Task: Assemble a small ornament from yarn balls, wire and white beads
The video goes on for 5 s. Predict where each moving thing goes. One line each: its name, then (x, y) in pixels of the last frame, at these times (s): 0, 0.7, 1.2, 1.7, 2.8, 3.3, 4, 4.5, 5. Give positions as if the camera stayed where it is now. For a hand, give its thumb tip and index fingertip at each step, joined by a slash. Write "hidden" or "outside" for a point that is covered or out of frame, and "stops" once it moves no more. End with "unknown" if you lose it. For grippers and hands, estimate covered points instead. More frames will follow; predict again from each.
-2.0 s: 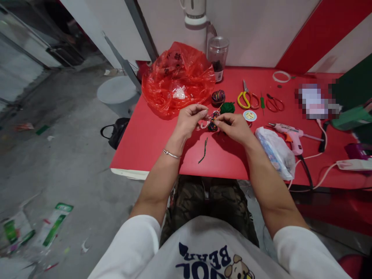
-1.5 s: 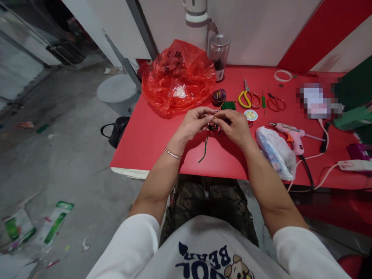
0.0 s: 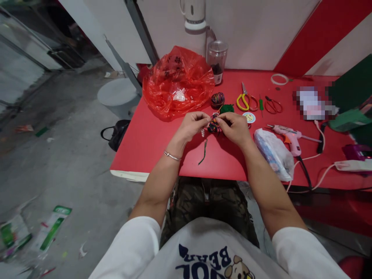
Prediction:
multicolored pink yarn strand: (209, 123) (209, 123) (205, 121) (205, 121) (206, 122) (205, 121) (200, 120) stops
scissors with yellow and red handles: (246, 99) (246, 99) (244, 100) (242, 100) hidden (224, 141) (236, 144) (222, 148) (222, 148)
left hand: (216, 120)/(210, 123) (215, 117)/(210, 119) (209, 114)/(206, 116) (209, 113)/(206, 115) (211, 111)/(204, 116) (211, 108)/(204, 115) (207, 108)/(201, 113) (207, 107)/(202, 108) (208, 107)/(205, 109)
right hand: (216, 119)/(214, 122) (247, 104)/(245, 103) unknown

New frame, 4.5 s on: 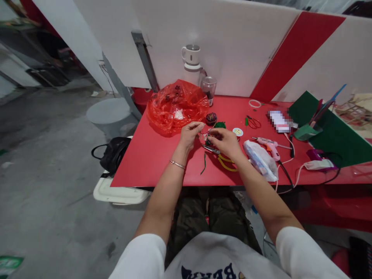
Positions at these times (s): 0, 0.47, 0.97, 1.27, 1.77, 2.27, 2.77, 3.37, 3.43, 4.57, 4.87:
right hand: (208, 137)/(207, 135) (203, 128)/(203, 131) (208, 125)/(208, 129) (205, 127)/(206, 130) (205, 127)/(206, 129) (205, 127)/(206, 129) (204, 129)/(204, 131) stops

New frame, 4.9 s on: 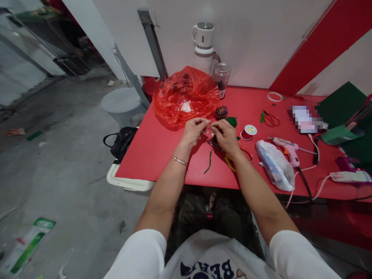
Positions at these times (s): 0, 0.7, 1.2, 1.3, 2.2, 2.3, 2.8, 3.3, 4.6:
left hand: (212, 120)/(208, 123) (215, 123)/(210, 126) (216, 122)/(210, 125) (216, 122)/(210, 125) (218, 120)/(210, 125) (217, 120)/(210, 124) (219, 120)/(212, 126) (221, 120)/(213, 126) (217, 125)/(213, 127)
right hand: (211, 126)/(211, 129) (214, 124)/(212, 128) (214, 123)/(212, 126) (214, 123)/(212, 126) (215, 122)/(213, 125) (216, 122)/(214, 124) (215, 121)/(214, 124) (216, 121)/(216, 124) (219, 119)/(218, 124)

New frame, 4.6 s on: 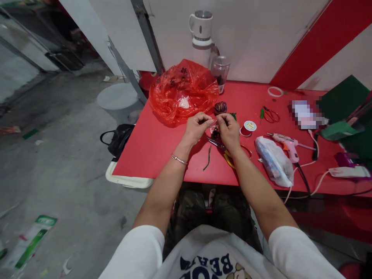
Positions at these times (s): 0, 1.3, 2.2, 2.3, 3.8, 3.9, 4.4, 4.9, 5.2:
left hand: (216, 121)/(212, 123) (216, 124)/(210, 126) (213, 119)/(207, 122) (213, 119)/(208, 122) (210, 123)/(209, 125) (209, 124)/(209, 124) (213, 125)/(210, 125) stops
right hand: (217, 115)/(216, 120) (213, 122)/(216, 125) (210, 123)/(213, 125) (212, 121)/(214, 125) stops

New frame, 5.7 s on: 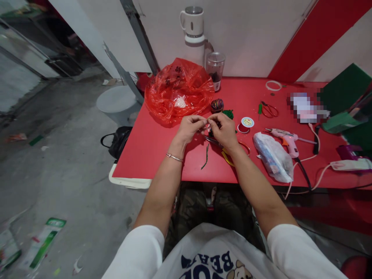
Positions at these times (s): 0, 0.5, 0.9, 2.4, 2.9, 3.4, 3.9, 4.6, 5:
right hand: (210, 120)/(208, 123) (209, 120)/(207, 122) (210, 119)/(208, 122) (210, 118)/(209, 120) (210, 119)/(208, 121) (208, 118)/(207, 120) (212, 113)/(214, 120) (212, 112)/(213, 118) (209, 118)/(207, 120)

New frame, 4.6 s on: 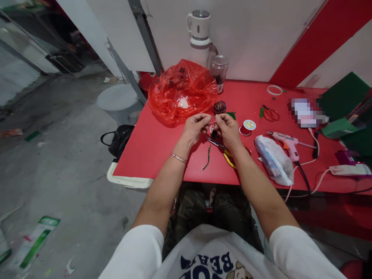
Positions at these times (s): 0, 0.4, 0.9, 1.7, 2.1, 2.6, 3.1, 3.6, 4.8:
right hand: (216, 114)/(216, 120) (213, 120)/(210, 121) (211, 122)/(208, 124) (213, 119)/(210, 121) (212, 121)/(208, 121) (213, 120)/(209, 122) (214, 118)/(211, 121) (214, 119)/(212, 122) (210, 120)/(212, 125)

